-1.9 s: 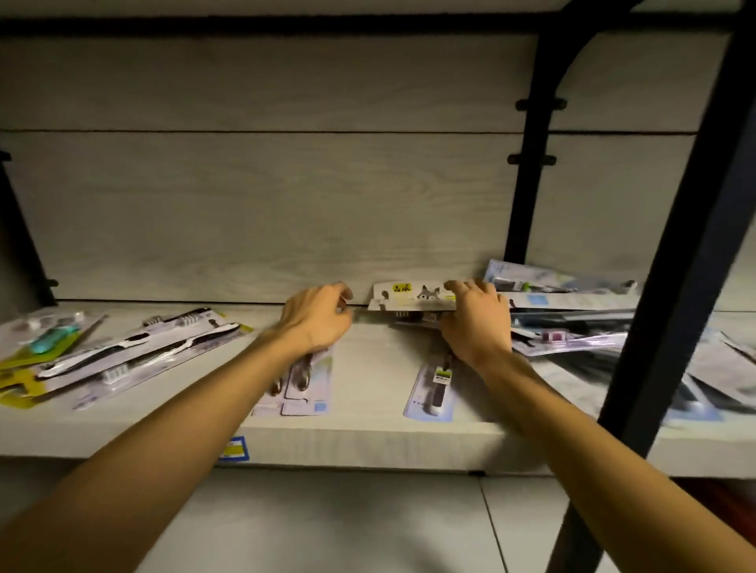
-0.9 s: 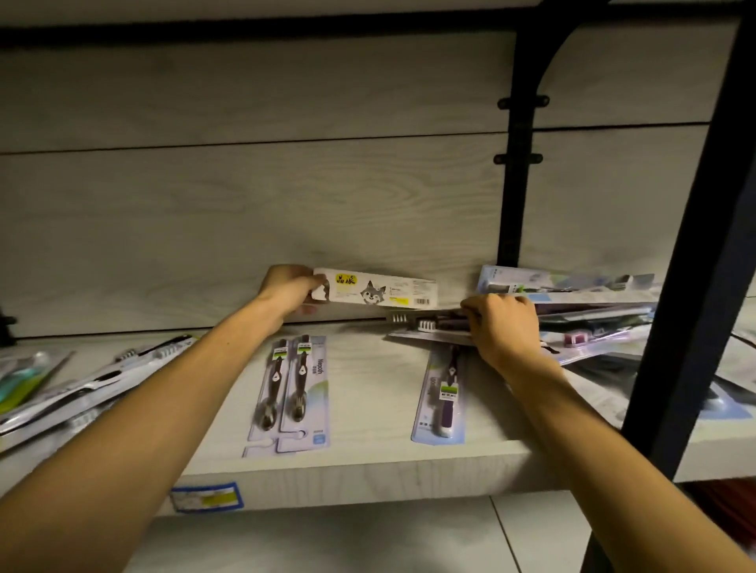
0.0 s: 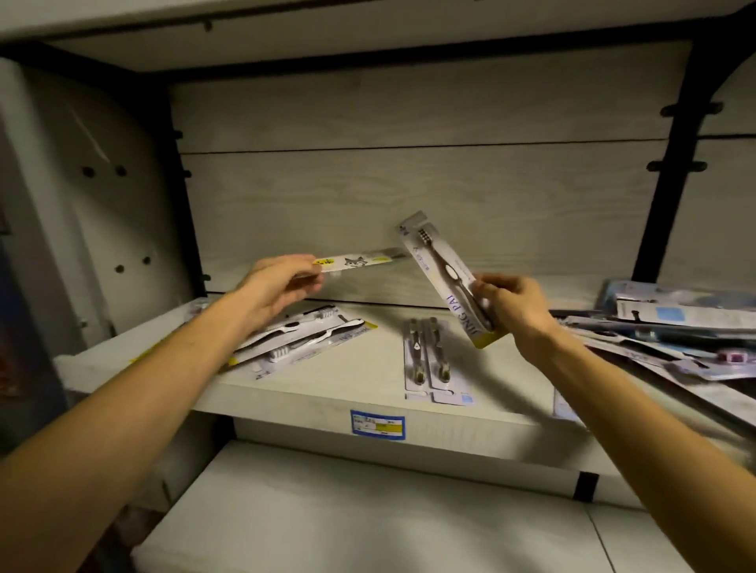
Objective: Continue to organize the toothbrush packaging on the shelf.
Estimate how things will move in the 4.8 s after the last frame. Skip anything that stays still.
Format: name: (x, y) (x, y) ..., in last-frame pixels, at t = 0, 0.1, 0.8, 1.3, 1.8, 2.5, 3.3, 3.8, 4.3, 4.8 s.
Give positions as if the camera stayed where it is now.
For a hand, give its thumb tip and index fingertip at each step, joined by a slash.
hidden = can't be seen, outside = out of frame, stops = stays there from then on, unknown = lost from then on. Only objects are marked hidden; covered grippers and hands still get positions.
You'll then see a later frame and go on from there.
teal children's toothbrush pack with cartoon fox: (352, 260) (340, 270) (273, 282) (224, 314) (257, 314) (249, 316) (252, 328) stops
brown JING PAI toothbrush pack: (450, 279) (437, 275) (371, 300) (326, 328) (371, 340) stops
black-and-white toothbrush pack with yellow edge: (289, 331) (289, 331) (289, 331) (289, 331) (285, 343) (314, 335) (323, 336) stops
purple toothbrush in lavender pack: (578, 382) (578, 382) (578, 382) (578, 382) (578, 382) (578, 382) (578, 382) (578, 382) (560, 376) (515, 334)
black-and-white toothbrush in white pack: (626, 345) (626, 345) (626, 345) (626, 345) (626, 345) (626, 345) (626, 345) (626, 345) (592, 339) (580, 329)
left hand: (318, 272)/(318, 263) (316, 290)/(314, 266) (248, 269)/(246, 294) (205, 304)/(193, 323) (252, 317)/(264, 304) (237, 321)/(248, 311) (379, 321)/(383, 312) (549, 351)/(518, 351) (566, 379)/(532, 380) (528, 330)/(502, 330)
right hand: (475, 286)/(467, 284) (463, 283)/(456, 281) (390, 306)/(388, 291) (331, 331)/(337, 331) (243, 327)/(263, 336) (242, 342)/(250, 333) (448, 331)/(457, 314) (627, 349)/(625, 322) (606, 352)/(618, 339) (604, 351)/(613, 321)

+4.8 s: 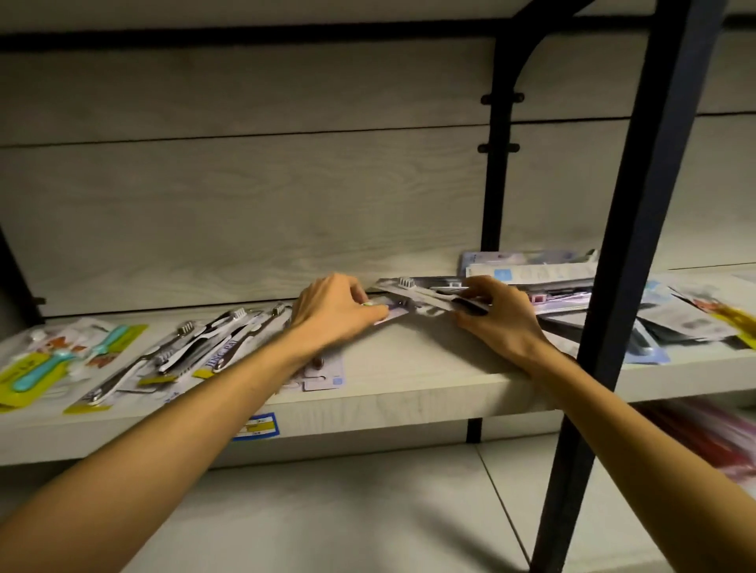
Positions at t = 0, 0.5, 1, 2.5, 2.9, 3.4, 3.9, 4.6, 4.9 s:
purple toothbrush in lavender pack: (380, 312) (287, 309) (137, 316) (204, 309) (282, 319) (566, 362) outside outside outside
black-and-white toothbrush in white pack: (439, 298) (396, 293) (271, 314) (156, 345) (156, 345) (156, 345) hidden hidden hidden
olive-brown toothbrush in lavender pack: (291, 345) (291, 345) hidden (307, 330) (347, 343) stops
olive-brown toothbrush in lavender pack: (324, 369) (324, 369) hidden (330, 327) (376, 340) (385, 339) stops
left hand: (385, 307)/(365, 310) (282, 302)/(277, 305) (143, 325)/(137, 303) (205, 332)/(195, 310) (277, 355)/(261, 307) (538, 443)/(534, 354) outside outside outside
right hand: (452, 314)/(459, 287) (409, 323)/(418, 282) (261, 357)/(274, 315) (304, 345)/(318, 354) (362, 335)/(370, 327) (673, 412)/(659, 405) outside outside outside

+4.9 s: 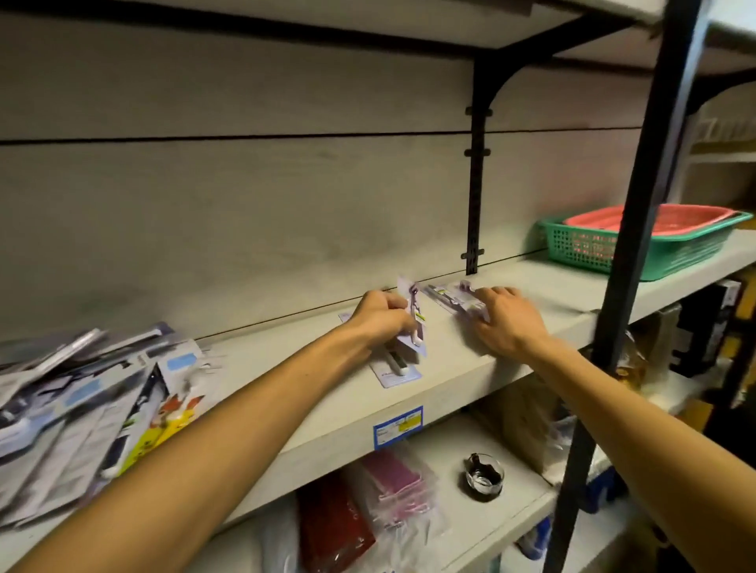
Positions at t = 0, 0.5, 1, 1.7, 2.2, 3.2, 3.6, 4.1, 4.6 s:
purple toothbrush in lavender pack: (412, 317) (453, 317) (453, 317) (453, 317) (453, 317) (453, 317) (453, 317) hidden hidden
yellow children's toothbrush pack with cartoon fox: (165, 423) (165, 423) (172, 426) (179, 429) (240, 376) (346, 305) (222, 322) outside outside
dark blue toothbrush in lavender pack: hidden hidden hidden (59, 406) (66, 318) (286, 325) outside hidden hidden
left hand: (409, 336)/(410, 319) (442, 313)/(437, 312) (263, 335)/(249, 329) (96, 386)/(93, 376) (104, 294)/(116, 292) (232, 266)/(247, 272) outside unknown
right hand: (471, 310)/(476, 291) (485, 273)/(474, 285) (339, 318)/(337, 299) (178, 387)/(222, 407) (233, 345)/(257, 351) (355, 292)/(353, 291) (223, 317)/(211, 305) unknown

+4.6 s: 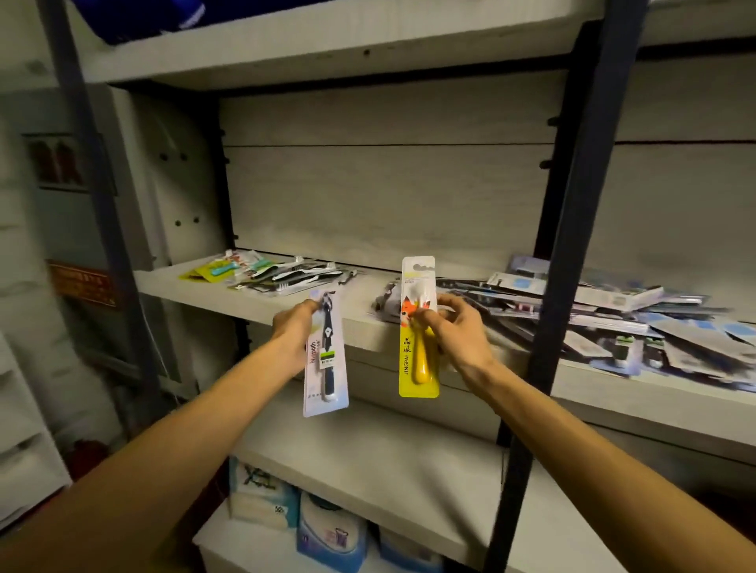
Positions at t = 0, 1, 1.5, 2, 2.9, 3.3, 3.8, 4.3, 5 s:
yellow children's toothbrush pack with cartoon fox: (418, 327) (273, 260) (249, 275) (232, 272) stops
dark blue toothbrush in lavender pack: (325, 352) (204, 264) (197, 258) (272, 256) (356, 278) (380, 304) stops
dark blue toothbrush in lavender pack: hidden hidden hidden (466, 286) (466, 286) (466, 286) (466, 286) (467, 274) (397, 233)
dark green toothbrush in lavender pack: hidden hidden hidden (590, 301) (590, 301) (590, 301) (593, 301) (591, 305) (503, 272)
olive-brown toothbrush in lavender pack: (381, 296) (381, 296) (381, 296) (381, 296) (395, 300) (413, 305) stops
olive-brown toothbrush in lavender pack: (403, 296) (403, 296) (403, 296) (408, 303) (418, 317) (437, 324) (440, 309) stops
left hand: (323, 306)/(323, 317) (210, 234)/(215, 246) (209, 233)/(215, 239) (296, 230)/(296, 235) (361, 252)/(362, 254) (387, 284)/(387, 272) (431, 275)/(437, 265) (436, 262)/(438, 267) (380, 191)/(377, 201)
right hand: (419, 314)/(424, 302) (264, 246)/(268, 244) (239, 259)/(249, 248) (337, 249)/(338, 242) (399, 293)/(400, 289) (417, 295)/(416, 292) (477, 284)/(486, 296) (476, 285)/(484, 291) (468, 247)/(467, 244)

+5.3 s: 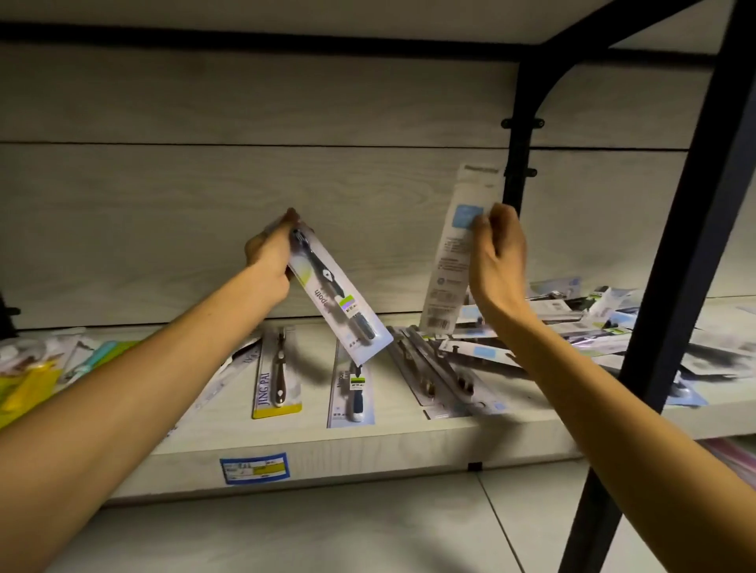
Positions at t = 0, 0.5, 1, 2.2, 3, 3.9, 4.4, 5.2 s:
dark blue toothbrush in lavender pack: (334, 291) (331, 366) (318, 363) stops
dark green toothbrush in lavender pack: (461, 248) (462, 334) (442, 313) outside outside outside stops
dark green toothbrush in lavender pack: hidden hidden hidden hidden (670, 307) (708, 286) outside outside
dark blue toothbrush in lavender pack: hidden hidden hidden (731, 336) (731, 336) (753, 314) outside outside
left hand: (300, 212)/(300, 223) (347, 290)/(329, 291) (350, 307)/(327, 299) outside outside/(723, 306) outside/(732, 301) outside (754, 306)/(737, 292)
right hand: (483, 214)/(473, 223) (437, 249)/(428, 275) (427, 258)/(412, 273) outside outside outside outside outside

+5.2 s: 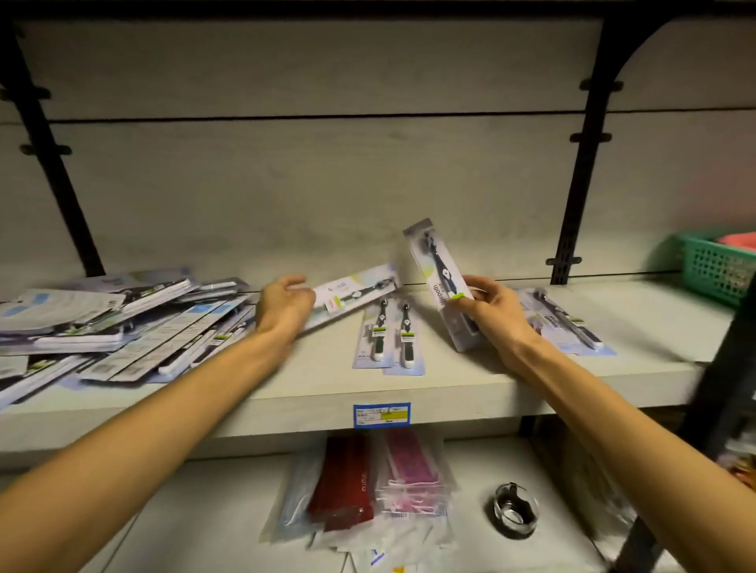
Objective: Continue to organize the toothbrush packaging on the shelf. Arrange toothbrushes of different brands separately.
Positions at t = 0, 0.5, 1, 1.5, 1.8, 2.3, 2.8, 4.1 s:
dark green toothbrush in lavender pack: (346, 297) (358, 324) stops
dark blue toothbrush in lavender pack: (443, 285) (430, 284) (273, 274) outside outside outside outside outside
left hand: (306, 297)/(309, 281) (328, 329)/(330, 329) (146, 372)/(143, 307) outside outside outside outside outside
right hand: (451, 303)/(457, 278) (444, 303)/(447, 277) (268, 331)/(288, 280) outside outside outside outside (69, 338)/(95, 314)

